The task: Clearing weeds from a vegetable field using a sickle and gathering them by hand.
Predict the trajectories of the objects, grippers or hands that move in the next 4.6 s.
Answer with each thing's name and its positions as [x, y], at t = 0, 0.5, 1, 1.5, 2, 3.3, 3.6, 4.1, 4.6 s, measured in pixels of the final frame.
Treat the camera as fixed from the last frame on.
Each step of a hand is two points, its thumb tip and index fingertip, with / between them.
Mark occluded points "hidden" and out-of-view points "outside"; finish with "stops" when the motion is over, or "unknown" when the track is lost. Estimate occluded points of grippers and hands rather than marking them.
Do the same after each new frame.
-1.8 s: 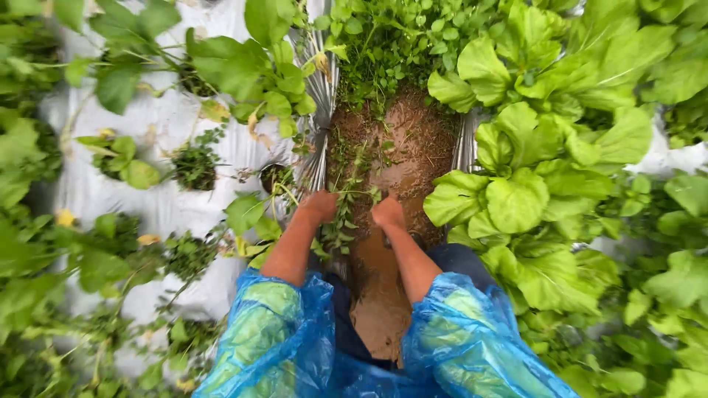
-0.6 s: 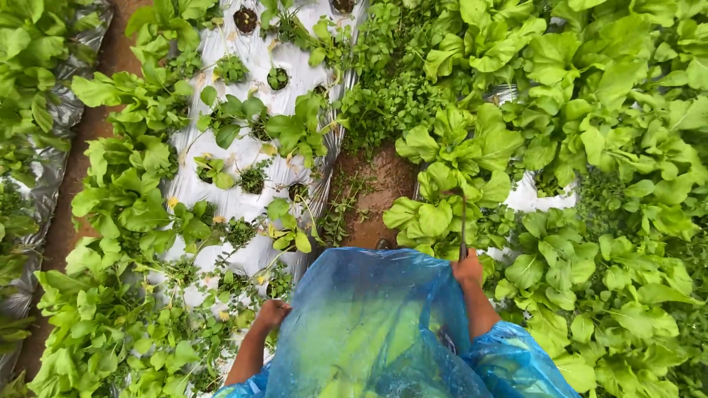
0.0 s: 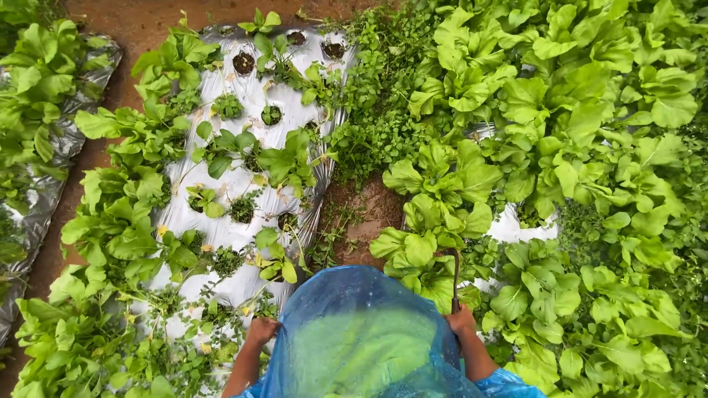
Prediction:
curved sickle with dark handle: [456, 281] [476, 263] [468, 255] [466, 150] [465, 127] outside outside outside outside
left hand: [281, 324]/[280, 329] [276, 305]/[274, 304] [279, 259]/[274, 256] [282, 175]/[275, 187] [272, 130]/[274, 141] outside outside outside outside
right hand: [442, 316]/[454, 311] [457, 288]/[467, 287] [454, 280]/[460, 279] [449, 174]/[456, 175] [443, 148]/[448, 155] outside outside outside outside

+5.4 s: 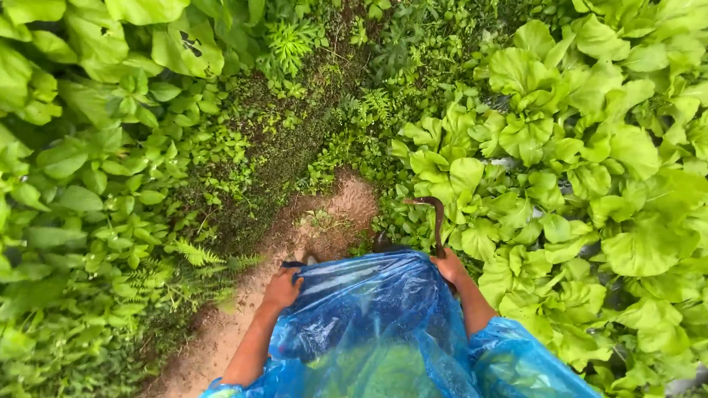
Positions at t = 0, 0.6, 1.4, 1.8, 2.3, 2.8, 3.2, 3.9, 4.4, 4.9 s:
curved sickle with dark handle: [438, 227] [401, 203] [346, 153] [369, 170] [366, 181] [355, 186] [359, 183] [362, 175] [363, 163] [352, 180]
bunch of leafy green weeds: hidden hidden [341, 155] [341, 155] [341, 155] [337, 152] [338, 147] [354, 157] [352, 141] [352, 167]
left hand: [304, 278]/[300, 269] [286, 236]/[286, 242] [310, 220]/[312, 221] [329, 182]/[328, 182] [340, 188]/[351, 181] [322, 179]/[329, 163] [320, 180]/[324, 171] [336, 165]/[343, 158] [324, 174]/[331, 164] [345, 163]/[358, 156]
right hand: [427, 254]/[434, 254] [395, 238]/[403, 232] [350, 169]/[358, 174] [366, 183]/[367, 192] [360, 183]/[362, 189] [347, 189]/[350, 194] [351, 189]/[356, 194] [354, 183]/[356, 190] [354, 181]/[357, 176] [348, 181]/[348, 184]

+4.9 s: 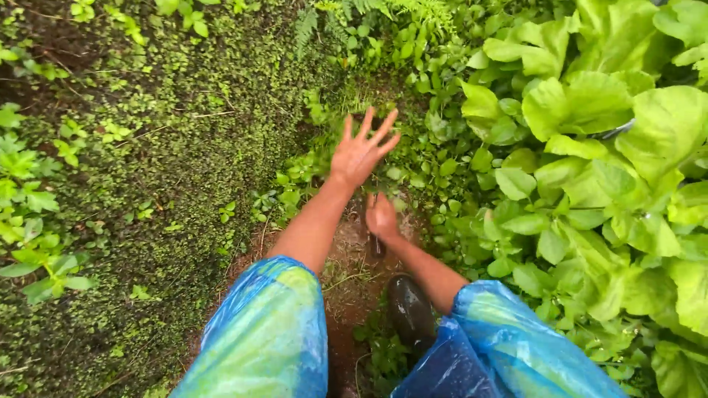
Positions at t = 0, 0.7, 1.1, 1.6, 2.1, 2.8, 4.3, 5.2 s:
curved sickle with dark handle: [374, 196] [398, 140] [396, 149] [387, 150] [387, 148] [373, 160] [380, 141] [384, 140]
bunch of leafy green weeds: [371, 171] [360, 128] [367, 128] [364, 126] [364, 128] [358, 129] [350, 132] [350, 139]
left hand: [359, 159]/[387, 139] [344, 158]/[342, 156] [359, 150]/[340, 146] [344, 153]/[342, 146] [348, 153]/[343, 154] [343, 156]/[340, 162] [327, 164]/[326, 169] [327, 164]/[322, 165]
right hand: [366, 198]/[368, 205] [391, 151]/[388, 163] [386, 154]/[383, 167] [378, 162]/[372, 174] [376, 162]/[370, 177] [366, 171]/[361, 187] [369, 158]/[364, 172] [371, 159]/[368, 174]

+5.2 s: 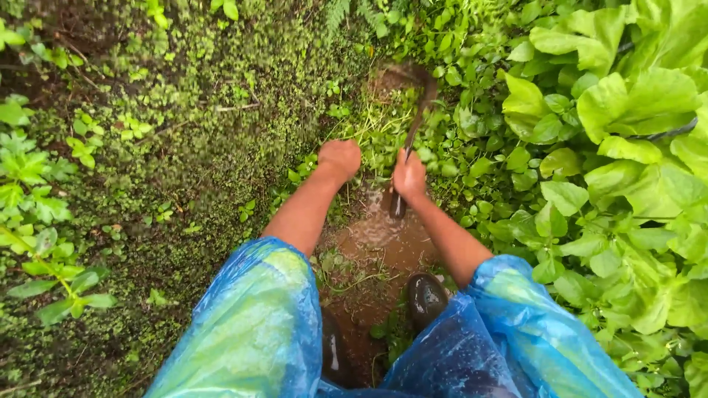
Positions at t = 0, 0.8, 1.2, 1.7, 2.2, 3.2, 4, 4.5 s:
curved sickle with dark handle: [413, 133] [428, 144] [426, 150] [426, 140] [415, 145] [394, 156] [422, 148] [411, 149]
bunch of leafy green weeds: [374, 130] [383, 134] [395, 138] [389, 129] [375, 134] [366, 151] [357, 166] [357, 171]
left hand: [350, 157]/[344, 158] [349, 162]/[340, 161] [368, 157]/[378, 125] [358, 175]/[377, 154] [359, 171]/[369, 159] [342, 180]/[359, 155] [343, 207]/[337, 214] [329, 197]/[329, 173]
right hand: [398, 153]/[393, 169] [410, 168]/[403, 184] [411, 169]/[404, 182] [408, 161]/[399, 177] [400, 165]/[395, 180] [380, 179]/[378, 196] [403, 170]/[400, 182] [391, 179]/[391, 193]

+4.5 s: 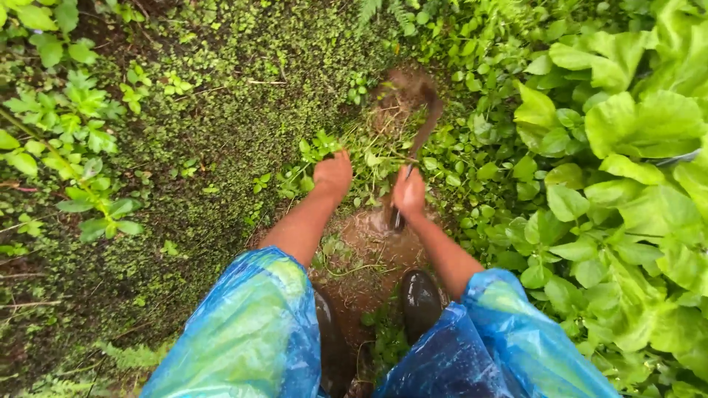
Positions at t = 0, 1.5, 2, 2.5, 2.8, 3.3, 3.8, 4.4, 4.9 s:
curved sickle with dark handle: [418, 144] [429, 162] [427, 176] [431, 156] [427, 163] [433, 163] [461, 181] [432, 172] [414, 184]
bunch of leafy green weeds: [365, 160] [393, 173] [400, 160] [385, 141] [373, 137] [376, 138] [415, 152] [382, 146] [382, 146]
left hand: [335, 181]/[338, 158] [353, 189]/[358, 159] [378, 142]/[379, 133] [367, 138]/[375, 129] [364, 140]/[374, 134] [371, 157]/[376, 151] [390, 168]/[399, 157] [378, 172]/[391, 152] [342, 160]/[383, 150]
right hand: [395, 170]/[394, 184] [415, 177]/[409, 194] [417, 183]/[413, 192] [419, 166]/[411, 180] [410, 173]/[406, 189] [418, 184]/[417, 201] [431, 198]/[435, 215] [416, 181]/[407, 191] [396, 188]/[393, 197]

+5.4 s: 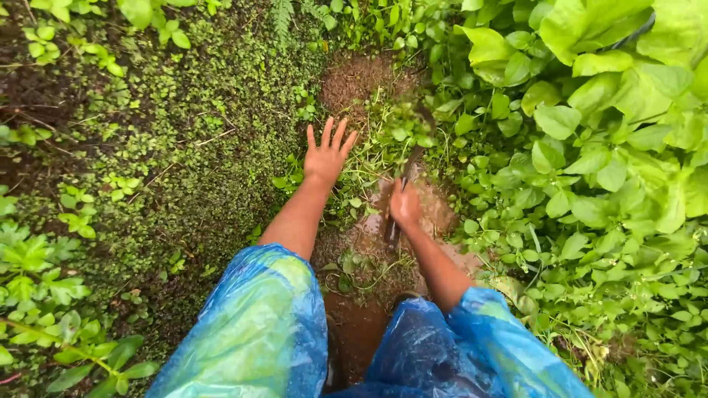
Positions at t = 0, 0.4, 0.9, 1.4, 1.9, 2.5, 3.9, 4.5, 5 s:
curved sickle with dark handle: [408, 169] [402, 179] [395, 179] [397, 175] [390, 171] [391, 172] [391, 191] [371, 169] [374, 198]
bunch of leafy green weeds: [376, 144] [376, 144] [376, 144] [376, 144] [376, 144] [358, 167] [334, 212] stops
left hand: [324, 165]/[355, 134] [321, 168]/[349, 134] [327, 167]/[345, 135] [323, 162]/[346, 132] [318, 165]/[342, 132] [329, 182]/[335, 179] [315, 178]/[331, 140] [311, 170]/[323, 133] [310, 167]/[321, 130]
right hand: [392, 179]/[391, 191] [389, 193]/[386, 203] [383, 196]/[379, 209] [385, 194]/[383, 206] [376, 187]/[377, 199] [385, 185]/[381, 201] [380, 205]/[375, 216] [365, 186]/[367, 198] [369, 215]/[371, 229]

